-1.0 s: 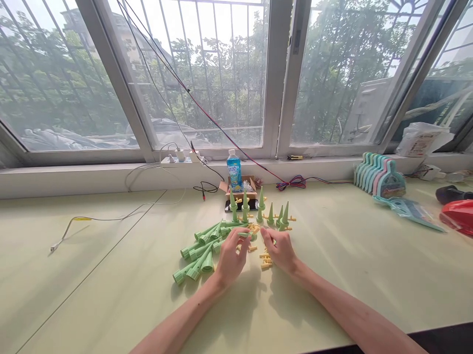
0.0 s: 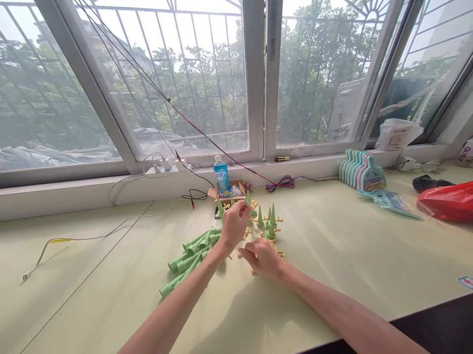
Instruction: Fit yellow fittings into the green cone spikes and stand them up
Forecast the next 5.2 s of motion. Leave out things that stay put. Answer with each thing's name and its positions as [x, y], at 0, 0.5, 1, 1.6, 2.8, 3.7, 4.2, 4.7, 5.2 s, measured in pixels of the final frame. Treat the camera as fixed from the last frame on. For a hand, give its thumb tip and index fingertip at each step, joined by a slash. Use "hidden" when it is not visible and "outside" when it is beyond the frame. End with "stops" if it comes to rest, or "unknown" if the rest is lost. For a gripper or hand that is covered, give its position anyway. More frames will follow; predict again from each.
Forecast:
green cone spike with yellow fitting: [248, 201] [256, 196] [260, 200] [262, 203] [261, 207] stops
green cone spike: hidden hidden hidden hidden hidden [230, 236] [228, 237] [223, 242] [237, 250]
left hand: [251, 207]/[250, 211] [260, 197]/[259, 201] [262, 203]/[262, 205] [264, 205]/[263, 203] [241, 248]/[241, 246] [231, 244]/[233, 247] [228, 236]/[230, 242] [228, 236]/[230, 239] [234, 238]/[235, 238]
right hand: [243, 249]/[256, 261] [243, 249]/[256, 262] [242, 249]/[257, 261] [243, 248]/[258, 260] [250, 240]/[249, 243] [251, 241]/[249, 244] [251, 242]/[248, 245] [245, 254]/[240, 253] [246, 253]/[244, 255]

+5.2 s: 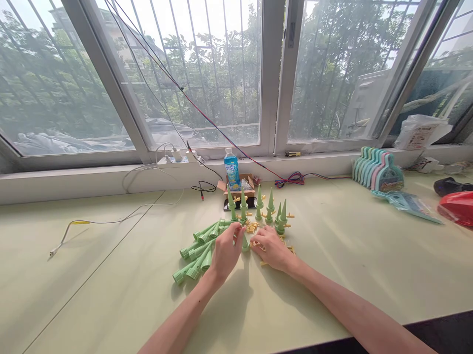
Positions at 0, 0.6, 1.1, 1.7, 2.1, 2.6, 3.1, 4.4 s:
small yellow fitting: [253, 243] [252, 234] [253, 228] [255, 230] stops
left hand: [243, 230]/[243, 231] [244, 230]/[244, 232] [249, 235]/[248, 239] [250, 236]/[246, 244] [249, 239]/[247, 246] [250, 235]/[248, 240] [258, 236]/[254, 242] [255, 235]/[250, 233]
right hand: [253, 245]/[251, 247] [257, 239]/[249, 238] [260, 235]/[252, 231] [258, 234]/[257, 235] stops

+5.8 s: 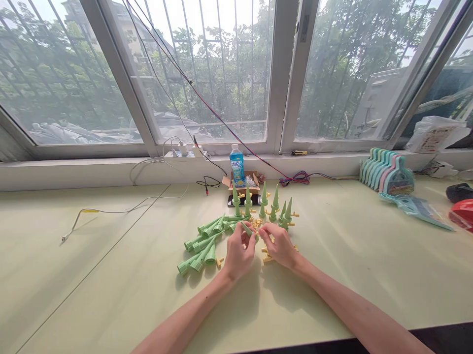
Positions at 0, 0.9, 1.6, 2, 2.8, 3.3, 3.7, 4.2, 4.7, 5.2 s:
green cone spike: [250, 232] [249, 232] [251, 233] [251, 234] [253, 234] [254, 238] [257, 240] [257, 242] [255, 228] [253, 236]
left hand: [256, 234]/[253, 230] [256, 235]/[254, 232] [257, 238]/[256, 236] [256, 238]/[257, 233] [255, 239]/[260, 229] [252, 226]/[252, 224] [256, 231]/[254, 228] [256, 234]/[256, 229] [244, 223]/[248, 231] [249, 224]/[253, 233]
right hand: [261, 230]/[262, 240] [261, 229]/[266, 244] [260, 229]/[269, 245] [260, 229]/[269, 245] [263, 226]/[265, 241] [264, 227]/[265, 239] [264, 226]/[266, 239] [265, 226]/[272, 241] [267, 225]/[268, 238] [263, 229]/[265, 241]

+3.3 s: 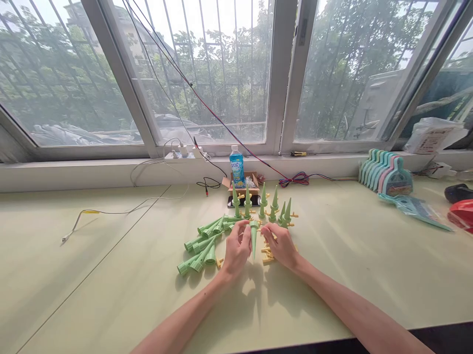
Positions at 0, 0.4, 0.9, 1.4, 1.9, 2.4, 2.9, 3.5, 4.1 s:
green cone spike: [253, 238] [257, 241] [257, 242] [255, 228] [252, 236] [258, 237] [258, 233] [259, 229] [256, 238]
left hand: [252, 226]/[252, 224] [255, 231]/[254, 229] [256, 234]/[256, 229] [244, 224]/[248, 231] [249, 225]/[253, 233] [253, 230]/[256, 231] [256, 238]/[258, 228] [248, 225]/[252, 227] [256, 227]/[255, 231]
right hand: [264, 227]/[265, 239] [264, 226]/[266, 239] [264, 226]/[272, 241] [267, 225]/[268, 238] [263, 230]/[265, 242] [264, 228]/[269, 242] [266, 227]/[274, 243] [268, 224]/[270, 239] [263, 229]/[266, 240]

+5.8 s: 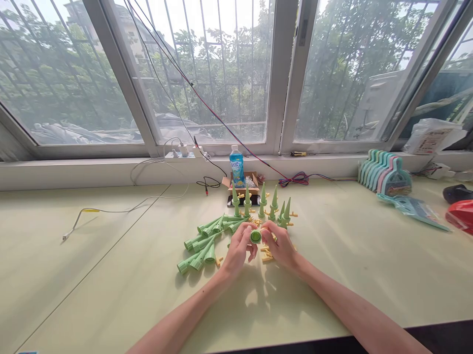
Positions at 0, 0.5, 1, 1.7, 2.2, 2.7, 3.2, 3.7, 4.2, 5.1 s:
green cone spike: [256, 237] [259, 233] [260, 228] [255, 237] [259, 242] [256, 229] [253, 235] [260, 238] [259, 231] [257, 234]
left hand: [251, 227]/[257, 232] [259, 238]/[259, 228] [256, 233]/[254, 222] [255, 227]/[255, 230] [259, 236]/[256, 232] [247, 223]/[251, 229] [252, 225]/[256, 235] [256, 230]/[258, 231] [260, 240]/[260, 229] [256, 227]/[255, 227]

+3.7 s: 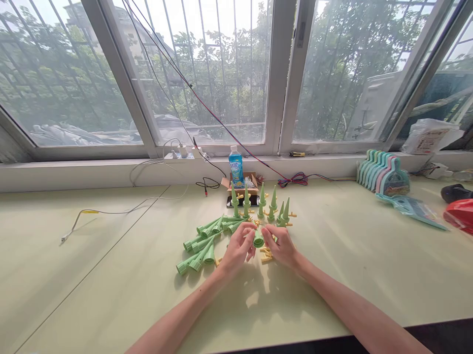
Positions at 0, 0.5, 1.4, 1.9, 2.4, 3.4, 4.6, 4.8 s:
left hand: [255, 230]/[257, 231] [259, 240]/[259, 229] [255, 228]/[254, 228] [260, 237]/[256, 229] [259, 237]/[255, 226] [255, 230]/[256, 239] stops

